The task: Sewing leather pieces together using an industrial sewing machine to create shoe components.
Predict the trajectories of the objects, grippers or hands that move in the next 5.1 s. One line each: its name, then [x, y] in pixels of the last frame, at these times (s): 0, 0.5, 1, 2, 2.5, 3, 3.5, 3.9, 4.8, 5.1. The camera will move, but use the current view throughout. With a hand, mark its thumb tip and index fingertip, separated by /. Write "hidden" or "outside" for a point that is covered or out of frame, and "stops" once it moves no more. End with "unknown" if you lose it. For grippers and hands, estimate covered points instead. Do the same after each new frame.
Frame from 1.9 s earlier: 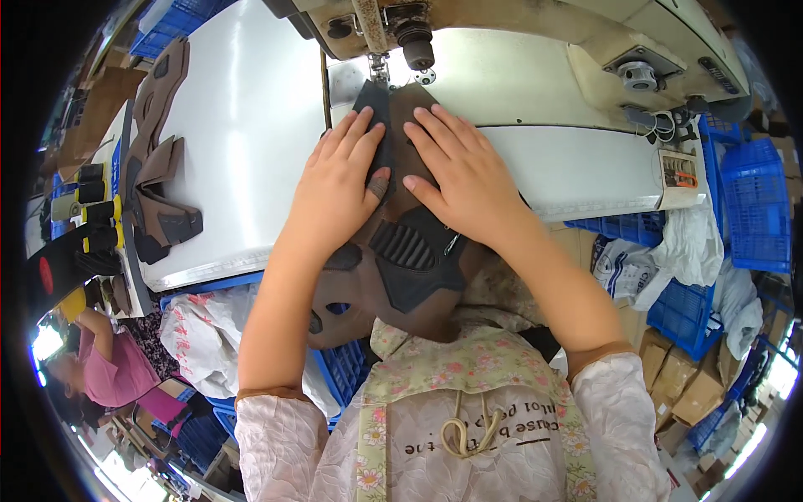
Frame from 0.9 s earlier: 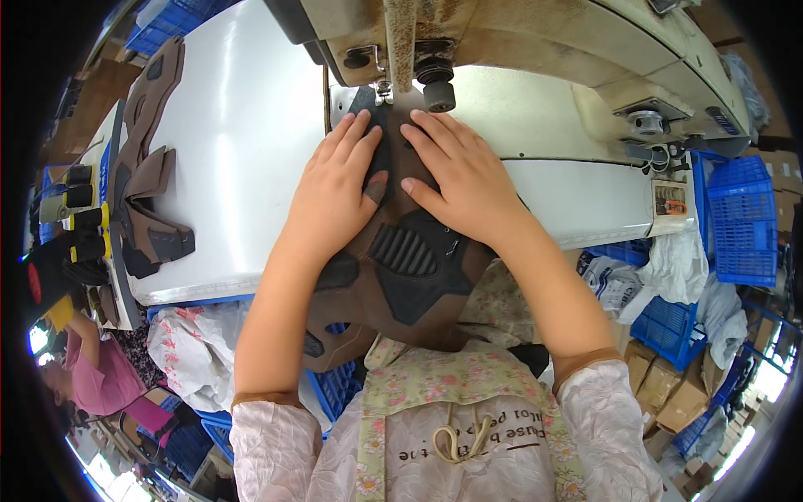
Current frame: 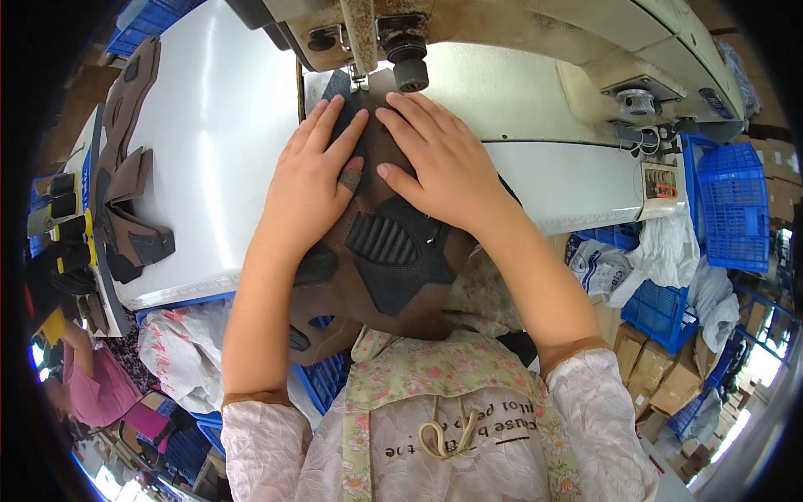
brown and black leather shoe upper: [380, 238] [378, 238] [377, 238] [378, 235] [379, 222] [384, 218] [381, 201] [376, 185] [366, 154] [362, 141]
left hand: [351, 159]/[363, 112] [350, 158]/[364, 112] [345, 158]/[360, 112] [350, 154]/[363, 116] [353, 151]/[357, 122] [362, 181]/[354, 154] [362, 160]/[355, 136] [356, 147]/[348, 137] [348, 112]/[341, 101] [346, 104]/[341, 93]

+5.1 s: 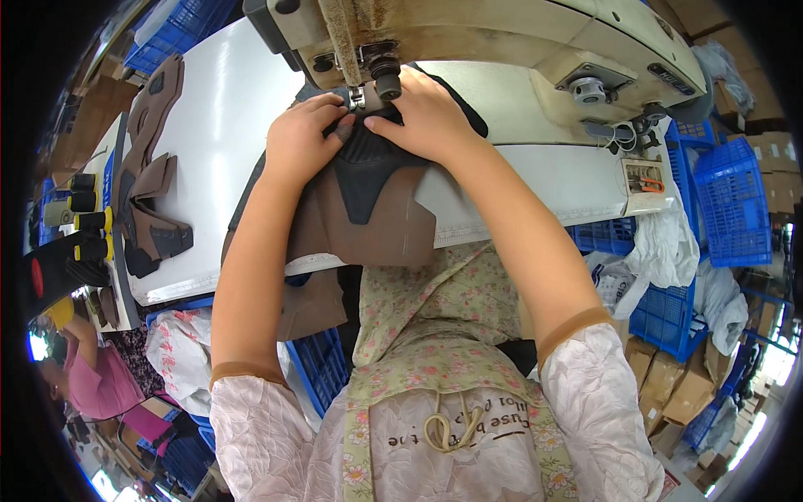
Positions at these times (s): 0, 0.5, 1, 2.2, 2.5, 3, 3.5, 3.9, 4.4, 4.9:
brown and black leather shoe upper: [361, 153] [360, 151] [365, 151] [404, 125] [400, 124] [398, 125] [400, 127] [398, 130] [399, 127] [393, 124]
left hand: [347, 120]/[342, 112] [344, 118]/[340, 110] [321, 190]/[305, 141] [304, 142]/[341, 116] [302, 141]/[341, 115] [304, 139]/[341, 114] [308, 138]/[342, 113] [305, 140]/[340, 118] [299, 135]/[338, 108] [298, 121]/[339, 98]
right hand: [370, 127]/[379, 85] [368, 125]/[382, 85] [372, 118]/[380, 85] [361, 187]/[357, 161] [361, 182]/[363, 168] [359, 178]/[363, 168] [363, 183]/[365, 166] [367, 194]/[361, 168] [356, 191]/[358, 174] [348, 182]/[350, 172]

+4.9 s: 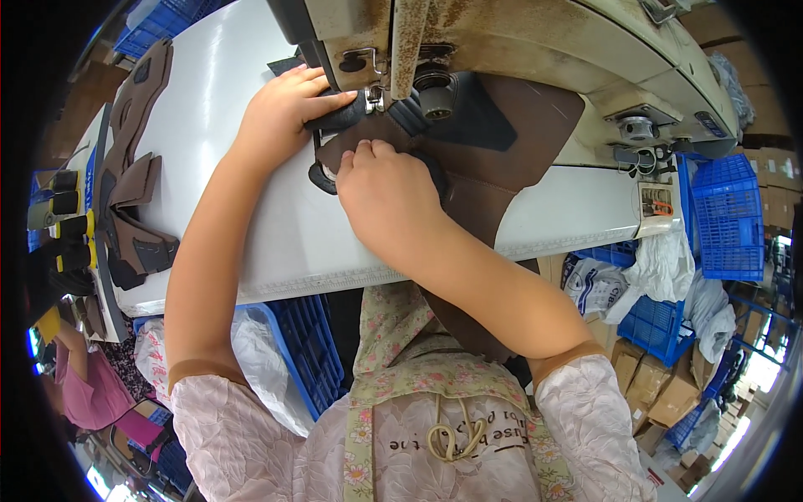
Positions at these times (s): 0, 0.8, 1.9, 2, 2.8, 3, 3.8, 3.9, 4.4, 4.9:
brown and black leather shoe upper: [412, 129] [423, 129] [447, 150] [432, 140] [386, 135] [385, 136] [387, 140] [385, 138] [386, 143] [384, 145]
left hand: [301, 118]/[350, 95] [306, 111]/[347, 92] [308, 117]/[347, 96] [306, 126]/[343, 98] [323, 165]/[359, 119] [325, 164]/[362, 116] [324, 163]/[363, 127] [325, 164]/[362, 129] [331, 163]/[352, 140] [333, 166]/[350, 144]
right hand: [359, 194]/[361, 181] [354, 178]/[358, 161] [441, 269]/[447, 191] [487, 251]/[465, 180] [424, 167]/[410, 137] [411, 156]/[389, 128] [415, 158]/[396, 142] [418, 160]/[399, 143] stops

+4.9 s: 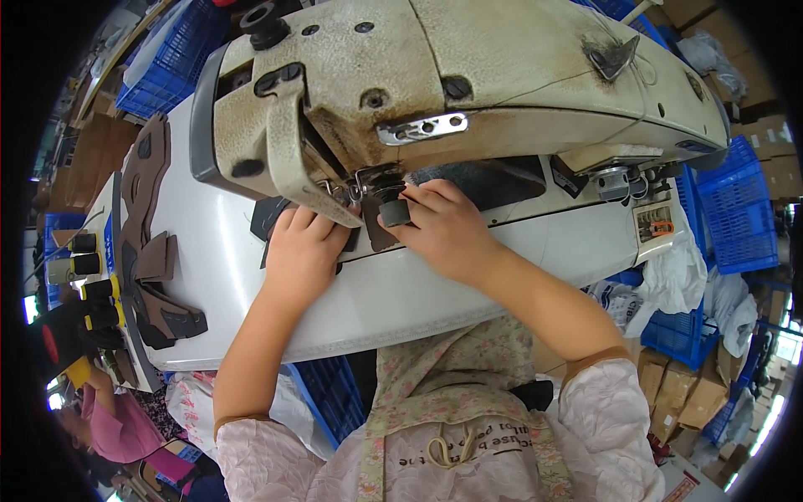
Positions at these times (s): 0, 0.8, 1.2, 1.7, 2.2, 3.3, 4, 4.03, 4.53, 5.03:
brown and black leather shoe upper: [375, 218] [376, 216] [376, 214] [377, 208] [375, 198] [364, 194] [283, 183] stops
left hand: [332, 242]/[344, 220] [333, 242]/[348, 216] [338, 241]/[354, 212] [339, 241]/[355, 212] [325, 242]/[344, 213] [335, 219]/[348, 203] [331, 201]/[338, 192] stops
right hand: [407, 236]/[389, 218] [409, 234]/[391, 216] [407, 234]/[390, 216] [404, 236]/[391, 221] [409, 218]/[394, 209] [397, 196]/[386, 188] [400, 184]/[390, 180] stops

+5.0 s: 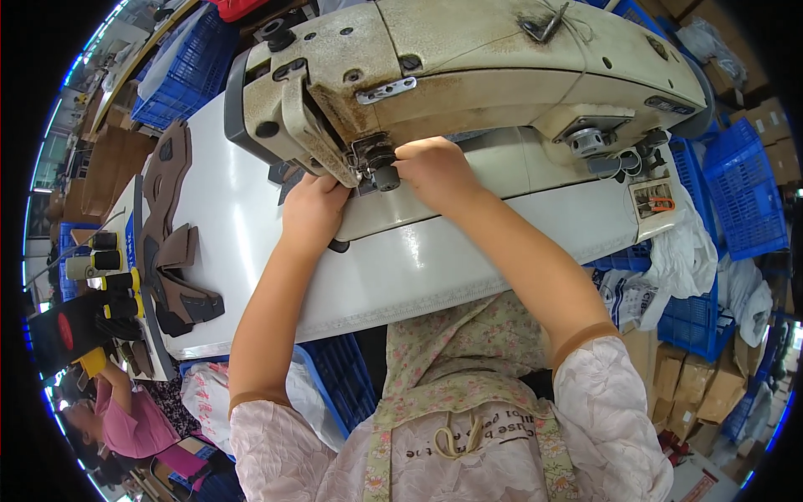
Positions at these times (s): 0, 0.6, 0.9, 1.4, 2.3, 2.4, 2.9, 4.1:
orange-handled thread snips: [659, 203] [659, 203] [659, 203] [659, 203] [659, 203] [659, 203] [659, 203] [651, 231]
gray sewing machine handwheel: [698, 120] [698, 120] [698, 120] [698, 120] [680, 97] [686, 103] [684, 100] [698, 117]
left hand: [340, 191]/[349, 182] [336, 192]/[349, 181] [339, 192]/[350, 180] [335, 190]/[350, 177] [330, 190]/[342, 174] [332, 188]/[345, 173] [329, 189]/[346, 169] [328, 182]/[332, 169]
right hand: [401, 171]/[390, 168] [401, 170]/[394, 169] [402, 171]/[392, 168] [401, 169]/[392, 166] [695, 107]/[694, 103] [687, 125]/[684, 121] [696, 115]/[688, 119] [649, 210]/[646, 204]

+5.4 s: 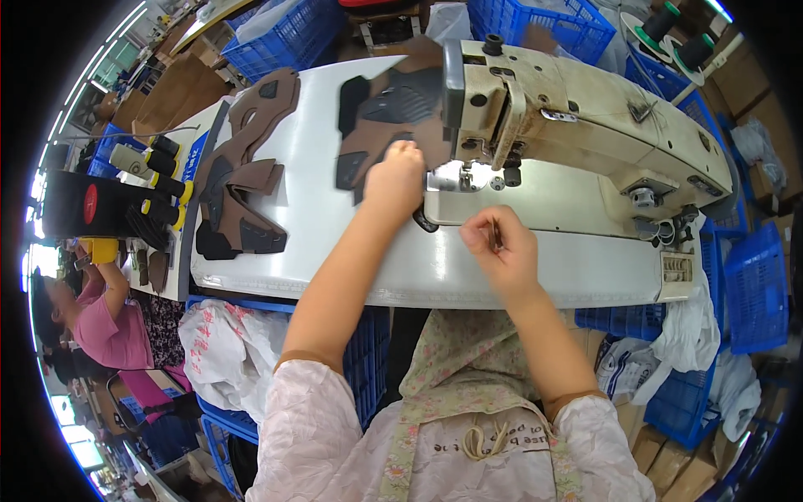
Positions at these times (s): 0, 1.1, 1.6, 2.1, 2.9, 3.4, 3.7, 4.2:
brown and black leather shoe upper: [395, 113] [359, 128] [359, 129] [361, 128] [340, 101] [223, 178] [261, 258] [269, 268]
orange-handled thread snips: [493, 235] [420, 201] [428, 214] [421, 203] [461, 243] [451, 311] [415, 328] [393, 286]
left hand: [407, 180]/[411, 156] [393, 195]/[346, 142] [390, 195]/[349, 142] [389, 195]/[351, 142] [369, 117]/[364, 106] [177, 236]/[176, 216] [219, 359]/[209, 317] [240, 377]/[227, 330]
right hand: [454, 239]/[468, 225] [423, 179]/[414, 186] [432, 198]/[423, 204] [422, 182]/[415, 190] [462, 225]/[437, 222] [454, 298]/[418, 290] [400, 345]/[383, 313] [370, 295]/[373, 268]

